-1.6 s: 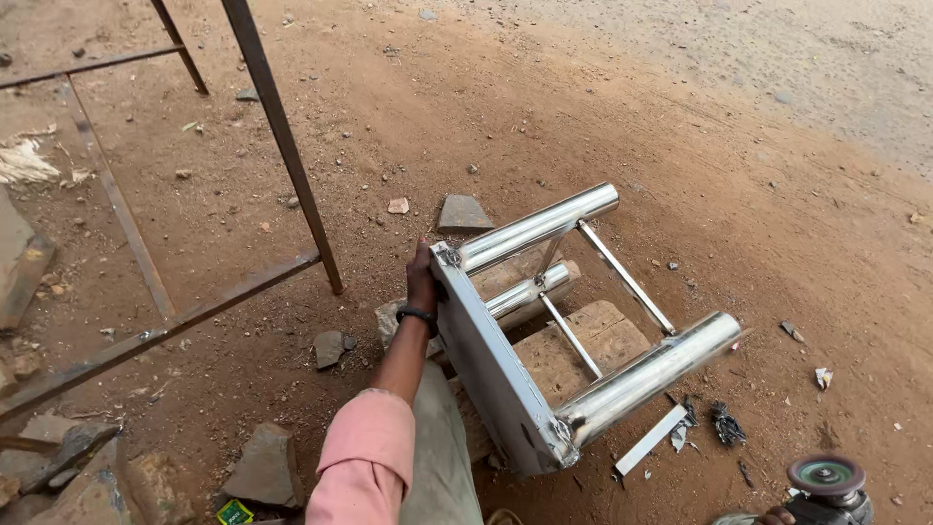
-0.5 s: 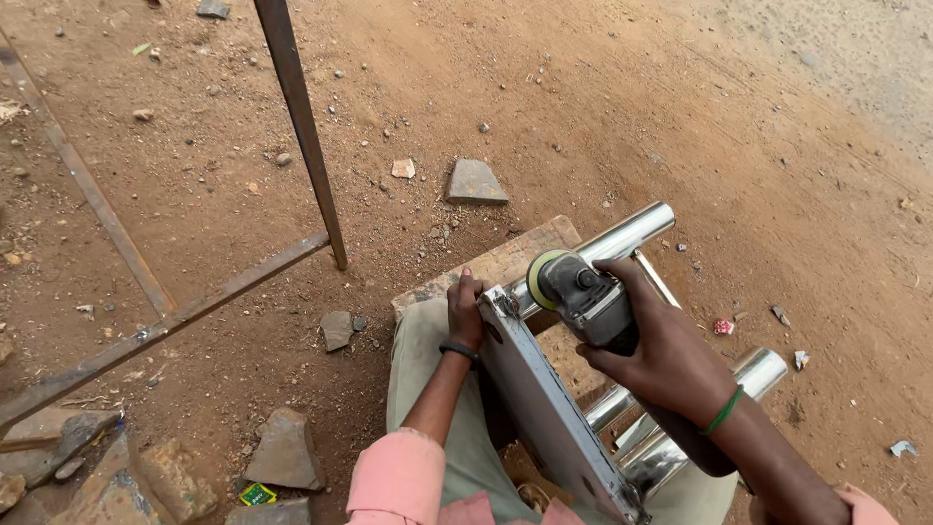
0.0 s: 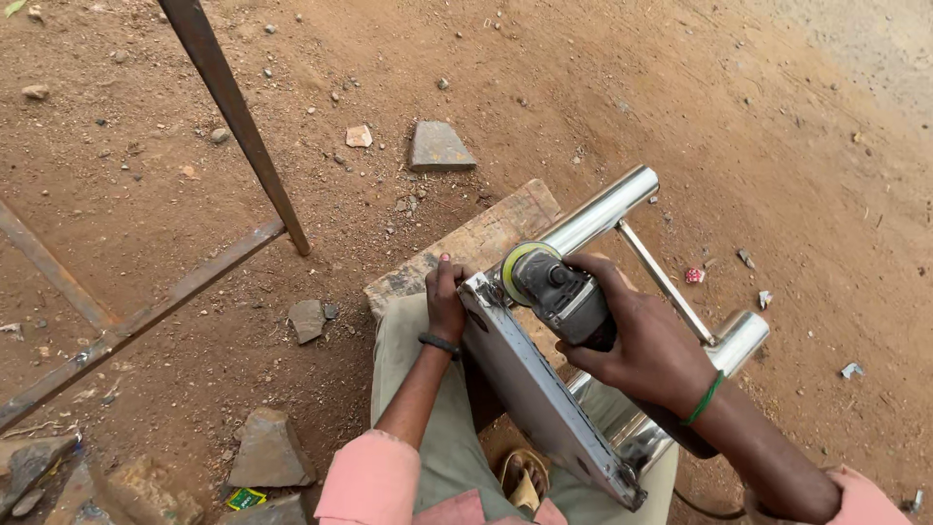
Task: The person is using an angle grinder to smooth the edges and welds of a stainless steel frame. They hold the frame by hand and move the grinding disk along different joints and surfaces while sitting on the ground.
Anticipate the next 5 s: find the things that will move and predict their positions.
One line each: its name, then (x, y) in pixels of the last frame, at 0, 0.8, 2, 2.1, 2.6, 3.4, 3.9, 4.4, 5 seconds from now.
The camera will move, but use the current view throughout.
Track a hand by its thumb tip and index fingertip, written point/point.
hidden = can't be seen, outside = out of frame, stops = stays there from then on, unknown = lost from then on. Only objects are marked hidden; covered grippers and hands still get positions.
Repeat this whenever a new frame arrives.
stainless steel stool frame: (569, 365) (523, 363) (446, 327) stops
angle grinder: (583, 318) (576, 294) (614, 309) (613, 305) (618, 301) (624, 301) (624, 304) (624, 297) (606, 283)
left hand: (443, 257)/(473, 281) (458, 314)/(456, 308) (658, 367)/(663, 320) (656, 365)/(664, 325) (642, 355)/(648, 308) (645, 359)/(656, 318) (646, 360)/(660, 325) (640, 353)/(655, 317) (642, 350)/(647, 312)
right hand: (562, 350)/(568, 254) (556, 331)/(562, 241) (579, 338)/(570, 261) (578, 332)/(573, 258) (596, 325)/(594, 256) (603, 328)/(593, 257) (603, 334)/(589, 260) (607, 324)/(596, 251) (574, 320)/(579, 236)

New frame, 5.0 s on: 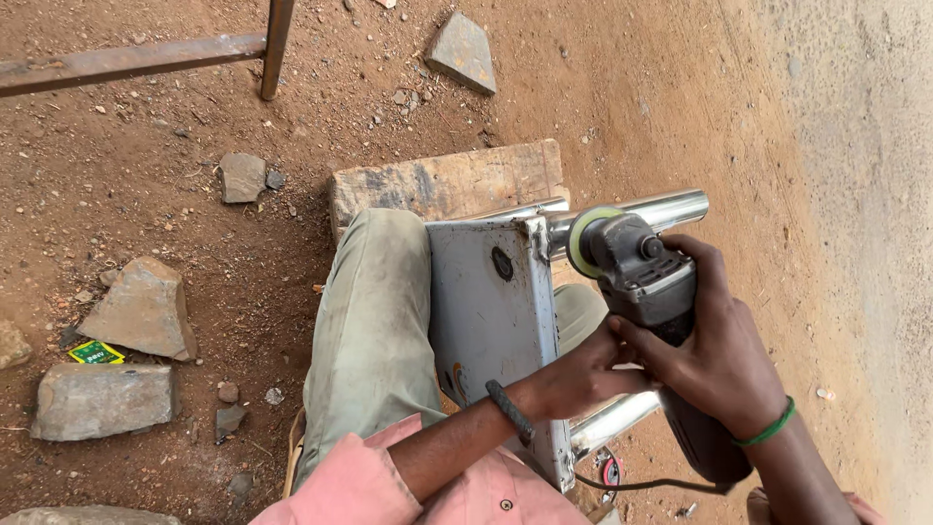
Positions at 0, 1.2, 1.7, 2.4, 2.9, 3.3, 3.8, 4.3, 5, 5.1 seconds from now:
angle grinder: (656, 299) (645, 287) (642, 282) (630, 271) (620, 233) (628, 234) (627, 273) (622, 265) stops
left hand: (651, 376)/(666, 339) (662, 389)/(674, 320) (668, 382)/(669, 310) (663, 371)/(674, 327) (659, 340)/(671, 285) (663, 335)/(676, 282) (658, 362)/(664, 304) (647, 350)/(652, 298) (646, 343)/(643, 275) (644, 342)/(641, 276)
right hand: (616, 325)/(667, 240) (603, 309)/(657, 225) (598, 303)/(648, 220) (599, 300)/(633, 200) (588, 266)/(617, 168) (597, 268)/(625, 176) (603, 302)/(626, 209) (589, 289)/(634, 203) stops

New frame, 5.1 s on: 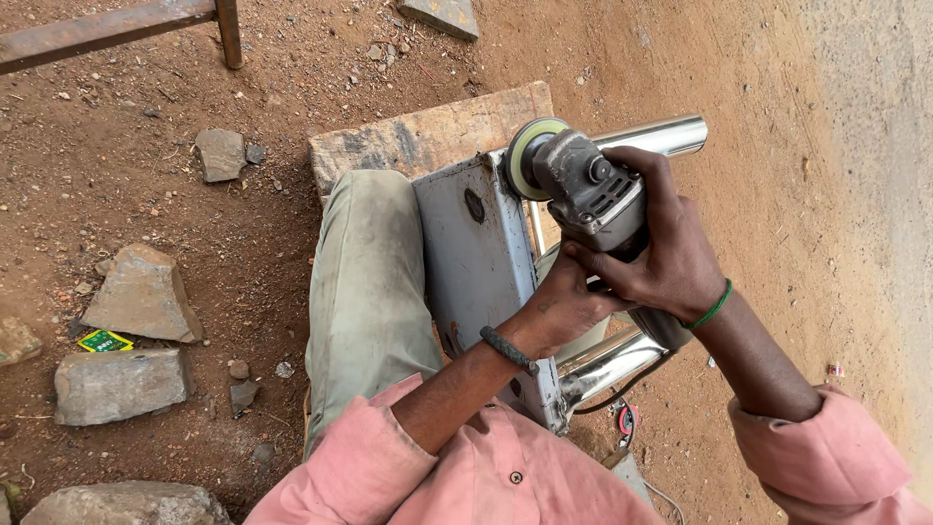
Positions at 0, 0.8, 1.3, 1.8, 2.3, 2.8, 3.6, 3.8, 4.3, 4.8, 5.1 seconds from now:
stainless steel stool frame: (525, 268) (525, 268) (525, 268) (525, 268) (525, 268) (525, 268) (525, 268) (536, 258) (562, 241) (556, 175) (549, 176)
angle grinder: (609, 219) (609, 227) (636, 232) (605, 224) (591, 164) (611, 199) (607, 166) (636, 194) (752, 453) (689, 510) (696, 501)
left hand: (637, 300)/(630, 233) (639, 308)/(641, 250) (646, 327)/(652, 261) (643, 324)/(648, 270) (632, 258)/(635, 201) (638, 289)/(651, 248) (632, 274)/(644, 257) (619, 332)/(604, 315) (577, 331)/(554, 320) (604, 274)/(582, 269) (602, 295)/(579, 293)
right hand: (571, 248)/(613, 150) (582, 255)/(612, 158) (596, 264)/(646, 163) (580, 265)/(605, 156) (576, 201)/(588, 100) (590, 242)/(611, 129) (588, 208)/(618, 101) (609, 231)/(643, 126) (730, 457)/(801, 426) (682, 517)/(726, 486) (675, 503)/(734, 460)

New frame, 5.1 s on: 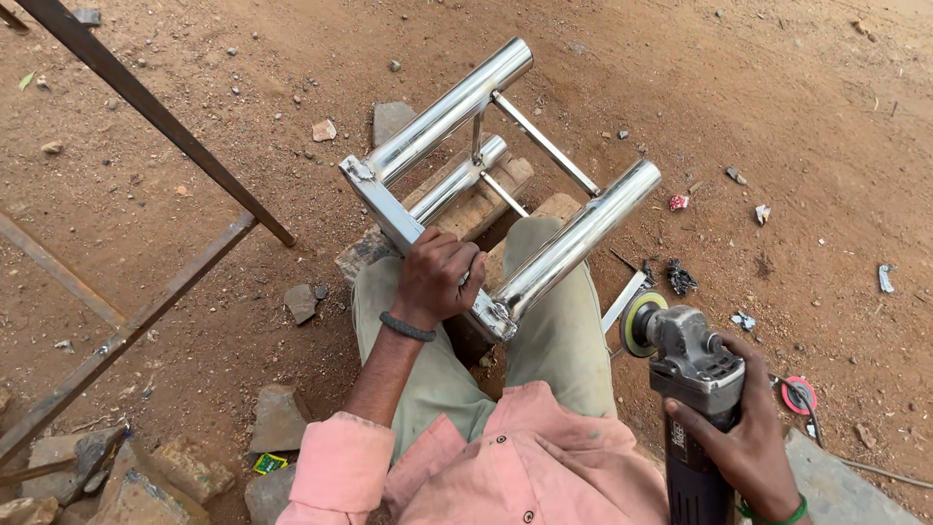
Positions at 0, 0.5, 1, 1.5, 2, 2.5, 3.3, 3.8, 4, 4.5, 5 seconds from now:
stainless steel stool frame: (488, 197) (457, 200) stops
angle grinder: (697, 394) (549, 307) (508, 295) (500, 295) (505, 286) (516, 298) (524, 287) (548, 325) (544, 340) (548, 330) (540, 327)
left hand: (482, 253)/(472, 261) (520, 365)/(532, 339) (525, 318)/(549, 303) (518, 311)/(549, 300) (518, 300)/(554, 294) (540, 323)/(560, 309) (543, 317)/(551, 297) (552, 363)/(559, 323) (553, 375)/(562, 336) (552, 373)/(564, 336) (548, 366)/(560, 331)
right hand: (672, 404)/(721, 339) (532, 346)/(547, 255) (508, 337)/(489, 242) (506, 356)/(478, 245) (514, 348)/(486, 242) (519, 325)/(496, 251) (514, 316)/(508, 239) (526, 360)/(548, 280) (521, 374)/(556, 299) (520, 366)/(557, 294) (514, 362)/(549, 283)

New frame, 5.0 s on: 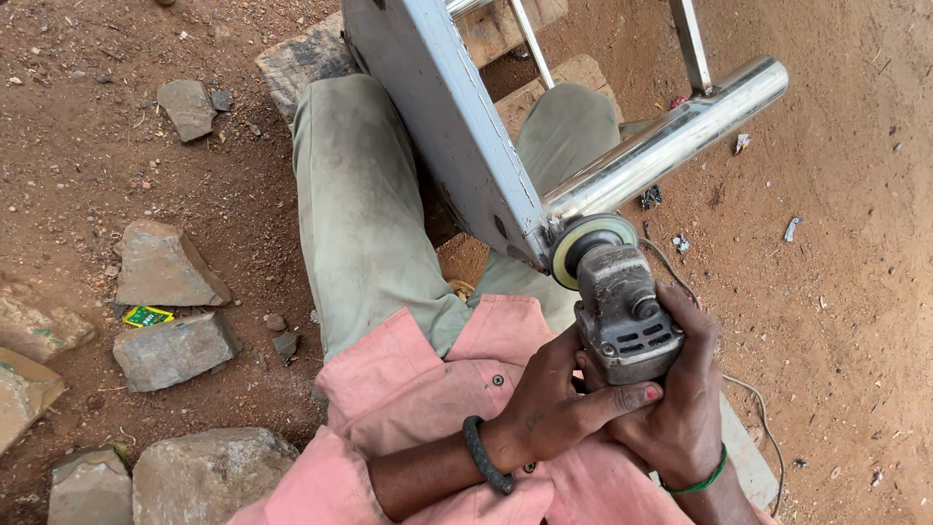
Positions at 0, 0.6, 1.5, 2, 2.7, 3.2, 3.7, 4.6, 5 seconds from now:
stainless steel stool frame: (507, 96) (507, 96) (507, 96) (507, 96) (507, 96) (507, 96) (507, 96) (509, 22) outside
angle grinder: (633, 332) (654, 325) (635, 317) (633, 303) (575, 369) (600, 356) (714, 353) (696, 329) (626, 294)
left hand: (649, 396)/(640, 334) (657, 393)/(636, 332) (646, 391)/(640, 331) (642, 376)/(639, 324) (580, 449)/(580, 378) (600, 418)/(578, 337) (513, 299)/(555, 242) (506, 185)/(512, 105) (551, 147)/(563, 46)
right hand: (581, 363)/(674, 288) (588, 354)/(686, 287) (585, 356)/(672, 278) (582, 346)/(666, 270) (559, 408)/(596, 325) (612, 363)/(580, 282) (721, 387)/(703, 294) (672, 326)/(735, 302) (586, 285)/(674, 282)

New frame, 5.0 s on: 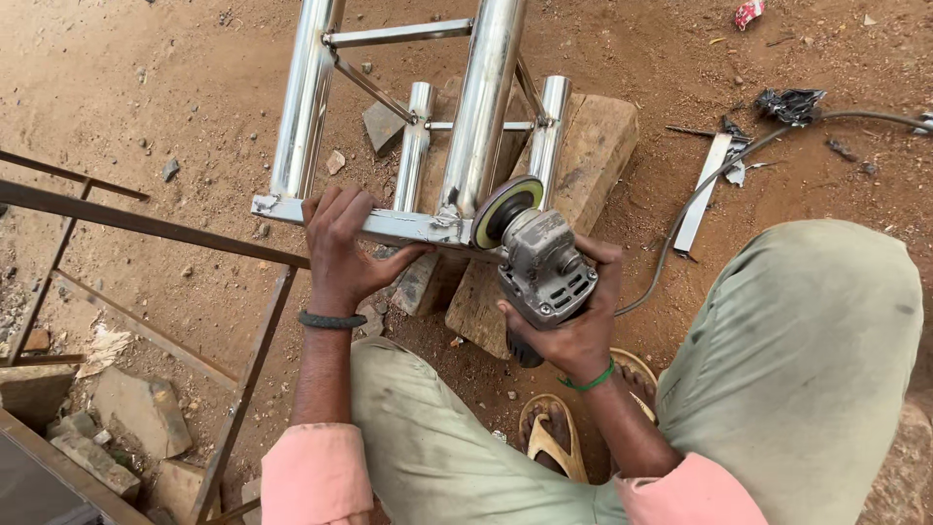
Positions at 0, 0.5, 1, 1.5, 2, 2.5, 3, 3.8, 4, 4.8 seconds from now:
angle grinder: (544, 280) (539, 268) (542, 268) (549, 272) (544, 277) (549, 261) stops
left hand: (431, 247)/(378, 216) (436, 241)/(386, 209) (436, 241)/(387, 205) (444, 249)/(392, 214) (445, 246)/(391, 208) (444, 240)/(389, 211) (445, 241)/(394, 207) (445, 241)/(394, 204) (445, 241)/(392, 206) (441, 244)/(389, 209)
right hand: (506, 300)/(574, 238) (504, 286)/(564, 222) (503, 286)/(565, 224) (513, 292)/(571, 223) (508, 304)/(563, 227) (511, 286)/(579, 220) (510, 282)/(576, 213) (514, 286)/(576, 227) (514, 286)/(574, 228) (510, 277)/(576, 222)

